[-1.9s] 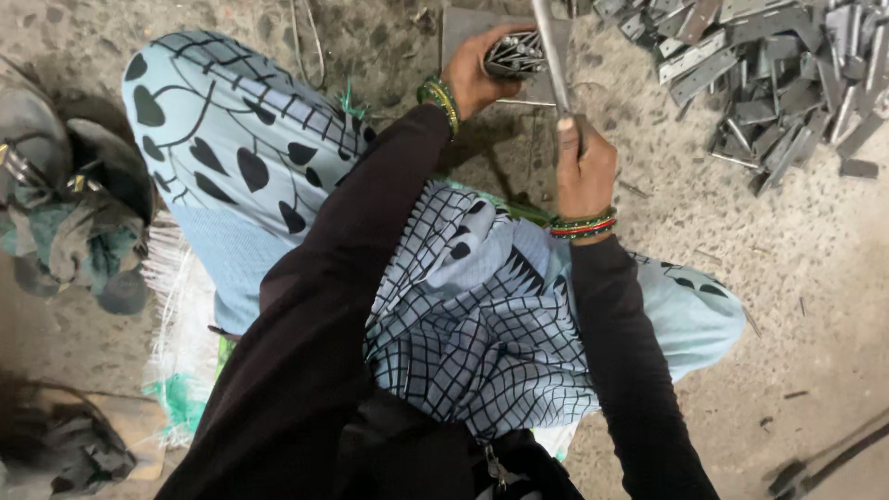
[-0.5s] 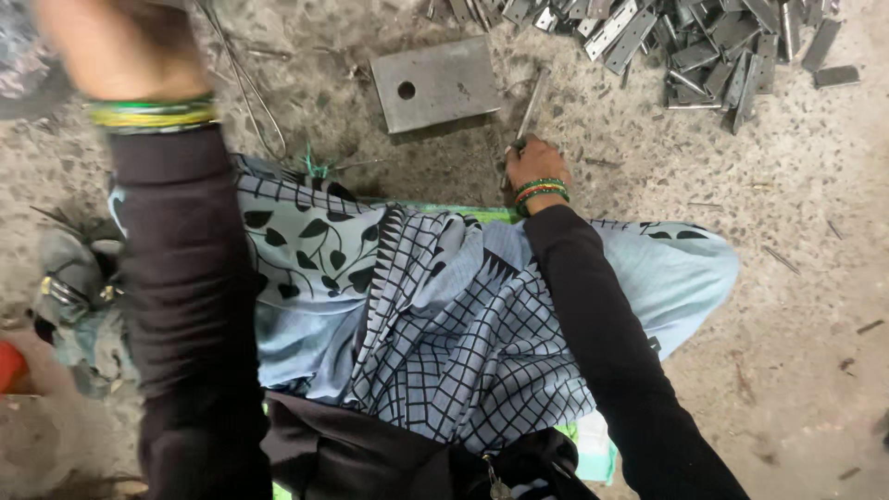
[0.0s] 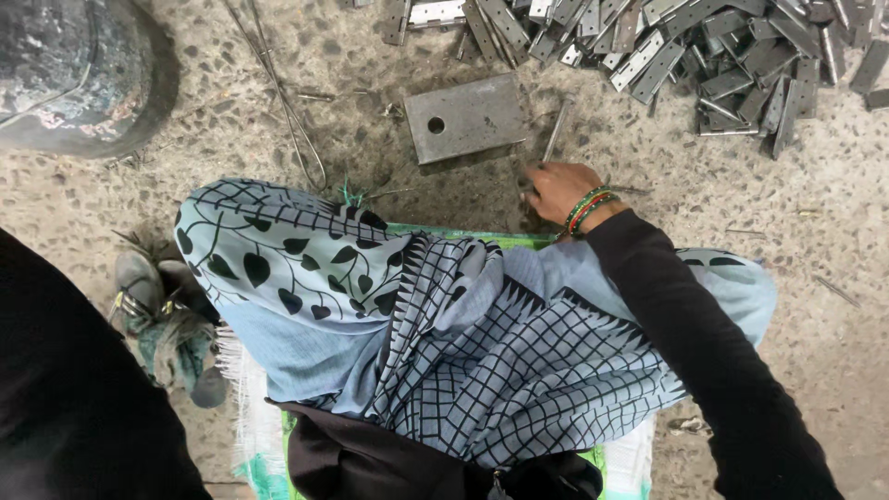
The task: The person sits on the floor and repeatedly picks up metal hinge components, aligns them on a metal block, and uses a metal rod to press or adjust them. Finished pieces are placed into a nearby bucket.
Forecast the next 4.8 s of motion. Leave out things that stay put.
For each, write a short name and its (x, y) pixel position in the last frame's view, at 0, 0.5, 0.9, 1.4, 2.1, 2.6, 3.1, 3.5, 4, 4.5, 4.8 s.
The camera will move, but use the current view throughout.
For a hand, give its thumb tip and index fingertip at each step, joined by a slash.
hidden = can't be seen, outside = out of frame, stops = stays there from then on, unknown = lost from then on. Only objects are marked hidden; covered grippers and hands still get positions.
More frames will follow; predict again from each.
stack of metal hinges: hidden hidden hidden (535, 50) (477, 153) (460, 133) (457, 134) (444, 130) (425, 132) (431, 146) (433, 139)
steel hinge: hidden hidden hidden hidden hidden hidden (545, 41) (533, 147) (525, 147) (481, 126) (462, 139)
right hand: (530, 198)/(539, 183) (526, 162)/(534, 144) (498, 57)/(522, 22) (525, 67)/(546, 71) (491, 146)/(499, 153) (535, 45)/(554, 28) (543, 79)/(562, 30) (545, 144)/(551, 126) (527, 141)/(542, 131) (492, 147)/(498, 124) (468, 163)/(474, 141)

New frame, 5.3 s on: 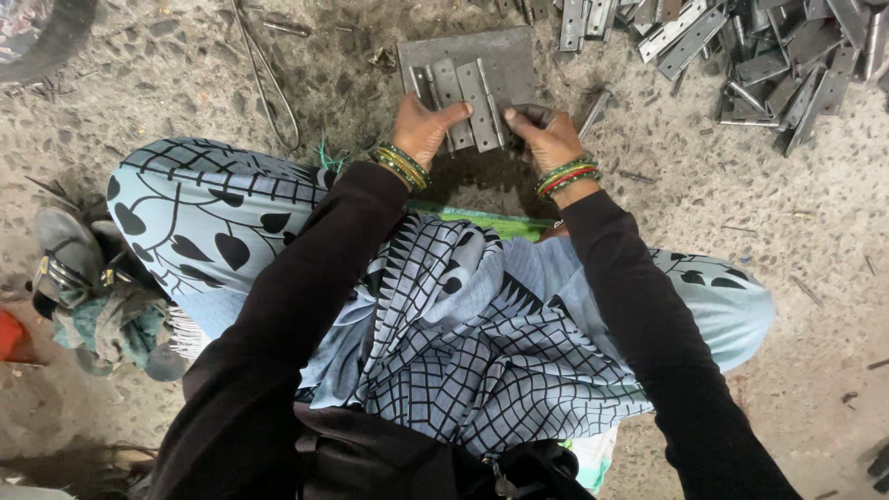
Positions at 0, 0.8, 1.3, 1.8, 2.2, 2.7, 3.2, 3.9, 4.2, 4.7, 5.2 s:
stack of metal hinges: (439, 100) (434, 95) (458, 107) (450, 118) (456, 119) (443, 105) (446, 100) (451, 114) (454, 119) (456, 122) (448, 116)
steel hinge: hidden hidden (592, 105) (526, 115) (507, 105) (483, 109) (499, 102) hidden hidden hidden hidden
steel hinge: hidden hidden hidden hidden hidden hidden hidden hidden (589, 54) (554, 131) (551, 128)
left hand: (473, 107)/(434, 92) (444, 74)/(444, 83) (468, 85)/(474, 88) (468, 94)/(457, 91) (484, 111)/(469, 99) (482, 113)/(464, 96) (472, 100)/(423, 93) (460, 89)/(445, 93) (464, 85)/(435, 98) (462, 90)/(452, 97) (466, 93)/(423, 102)
right hand: (501, 121)/(501, 117) (577, 20)/outside (591, 92)/(602, 88) (536, 113)/(530, 119) (508, 126)/(509, 126) (496, 130)/(494, 131) (525, 102)/(516, 124) (591, 20)/outside (581, 83)/(613, 56) (570, 128)/(590, 118) (556, 139)/(591, 118)

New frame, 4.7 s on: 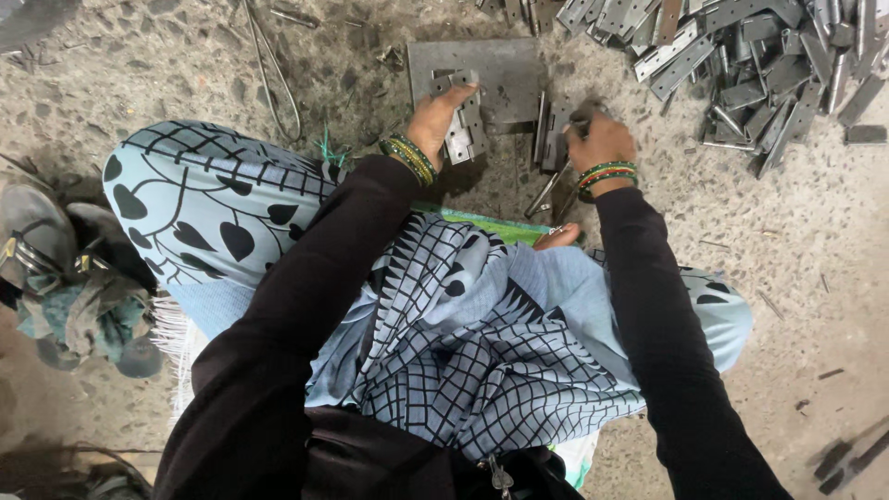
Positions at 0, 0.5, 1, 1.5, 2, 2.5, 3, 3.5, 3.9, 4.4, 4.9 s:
stack of metal hinges: (460, 117) (451, 111) (441, 109) (444, 113) (447, 109) (442, 100) (458, 87) (447, 83) (447, 92) (451, 94) (456, 99)
steel hinge: (551, 132) (548, 129) (505, 89) (492, 113) (492, 115) (493, 111) hidden hidden hidden hidden hidden
steel hinge: hidden hidden hidden hidden hidden hidden hidden (576, 84) (512, 92) (516, 98) (494, 106)
left hand: (470, 84)/(455, 92) (474, 88)/(425, 96) (466, 84)/(453, 94) (475, 92)/(438, 101) (483, 103)/(447, 91) (482, 101)/(443, 90) (467, 73)/(474, 72) (470, 84)/(464, 70) (470, 86)/(462, 75) (475, 89)/(420, 89) (488, 102)/(462, 81)
right hand: (567, 130)/(585, 121) (552, 140)/(586, 121) (525, 108)/(545, 71) (508, 118)/(523, 98) (499, 127)/(498, 128) (516, 119)/(513, 119) (546, 101)/(538, 95) (571, 113)/(592, 93) (536, 130)/(540, 87) (521, 119)/(535, 102) (506, 129)/(506, 115)

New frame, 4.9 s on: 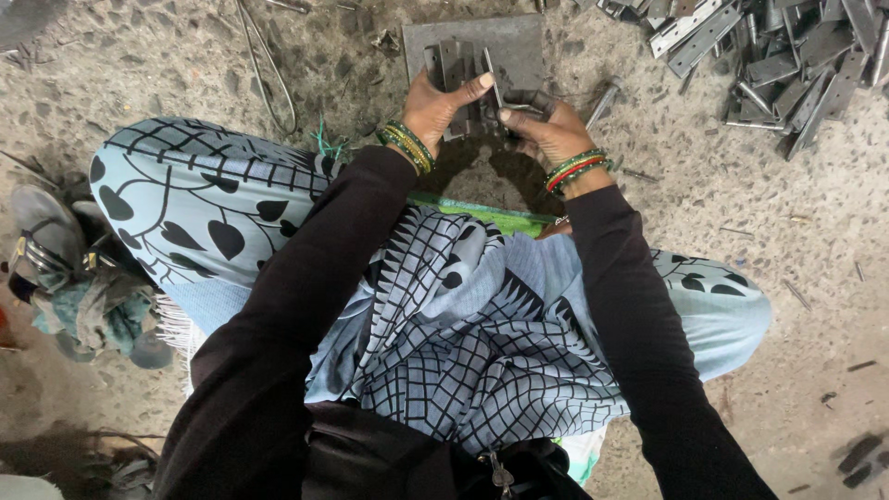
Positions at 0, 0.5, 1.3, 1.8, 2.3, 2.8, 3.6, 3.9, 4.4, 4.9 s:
stack of metal hinges: (453, 83) (441, 76) (432, 62) (447, 65) (453, 70) (450, 73) (435, 51) (431, 50) (441, 29) (442, 47)
steel hinge: hidden hidden hidden outside (568, 60) (504, 74) hidden hidden hidden hidden
steel hinge: hidden hidden hidden hidden hidden hidden hidden outside outside (611, 23)
left hand: (485, 86)/(460, 63) (472, 79)/(453, 72) (456, 53)/(448, 51) (472, 58)/(438, 61) (481, 66)/(430, 66) (483, 71)/(434, 67) (452, 36)/(453, 35) (439, 33)/(439, 38) (433, 30)/(438, 22) (455, 33)/(464, 28)
right hand: (505, 115)/(506, 100) (518, 106)/(518, 84) outside (624, 47)/(624, 29) (562, 92)/(562, 92) (513, 96)/(518, 93) outside outside outside (623, 22)/(618, 31)

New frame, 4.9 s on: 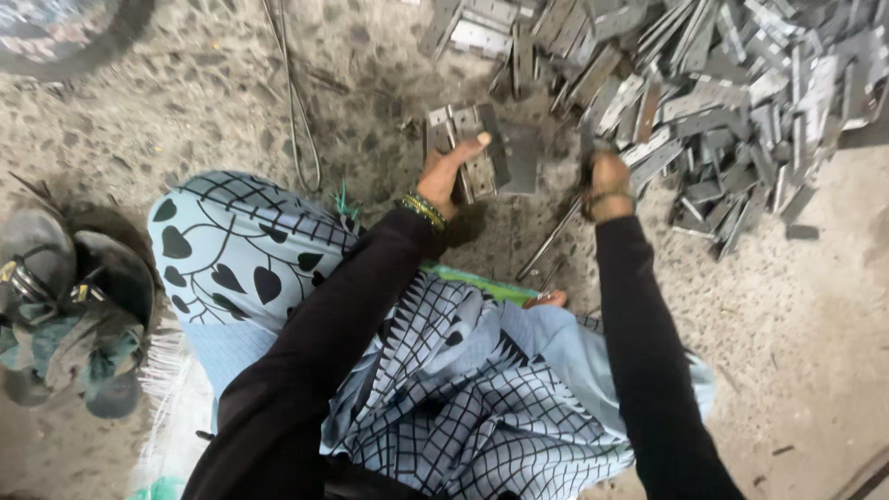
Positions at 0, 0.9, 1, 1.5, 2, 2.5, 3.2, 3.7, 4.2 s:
long metal rod: (550, 239) (550, 239) (550, 239) (550, 239) (550, 239) (581, 248) (547, 228) (531, 205) (531, 198)
stack of metal hinges: (467, 150) (466, 174) (462, 168) (496, 173) (527, 160) (507, 155) (505, 172) stops
steel hinge: (590, 146) (534, 197) (534, 183) hidden hidden hidden hidden hidden hidden
left hand: (481, 143)/(483, 137) (493, 166)/(481, 165) (493, 165)/(479, 168) (522, 185)/(509, 161) (539, 191)/(540, 142) (522, 175)/(520, 135) (512, 197)/(514, 154) (513, 196)/(515, 153) (515, 191)/(513, 147)
right hand: (600, 146)/(595, 152) (542, 201)/(546, 205) (542, 202)/(547, 205) (518, 235)/(533, 198) (556, 216)/(592, 204) (579, 206)/(564, 208) (532, 231)/(529, 233) (536, 219)/(532, 235) (532, 223)/(530, 238)

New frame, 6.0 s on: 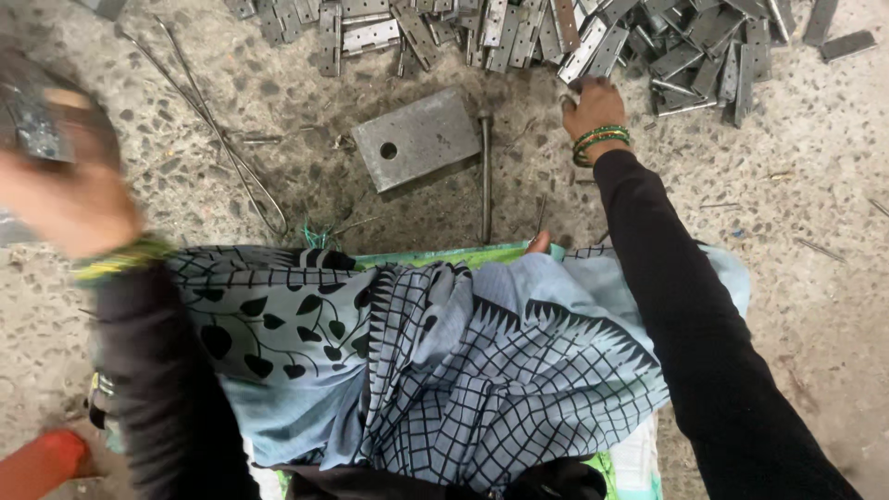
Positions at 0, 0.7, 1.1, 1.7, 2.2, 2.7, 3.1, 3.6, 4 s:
small stack of metal hinges: hidden (481, 109) (398, 141) (397, 146) (401, 153) (380, 144) (385, 150) stops
steel hinge: hidden hidden hidden (500, 60) (430, 155) (427, 152) (409, 150) hidden hidden
dark steel hinge: hidden hidden hidden hidden hidden hidden hidden (490, 12) (493, 51)
left hand: (149, 114)/(124, 90) (409, 146)/(403, 147) (405, 149)/(411, 143) (416, 155)/(418, 152) (427, 156)/(422, 164) (411, 145)/(406, 137) (383, 129)/(409, 136) (394, 143)/(402, 139) (390, 139)/(400, 137)
right hand: (565, 98)/(579, 85) (494, 119)/(500, 119) (521, 71)/(513, 30) (500, 99)/(517, 72) (444, 182)/(442, 152) (439, 155)/(441, 154) (428, 161)/(428, 151) (473, 56)/(503, 17) (503, 82)/(524, 48)

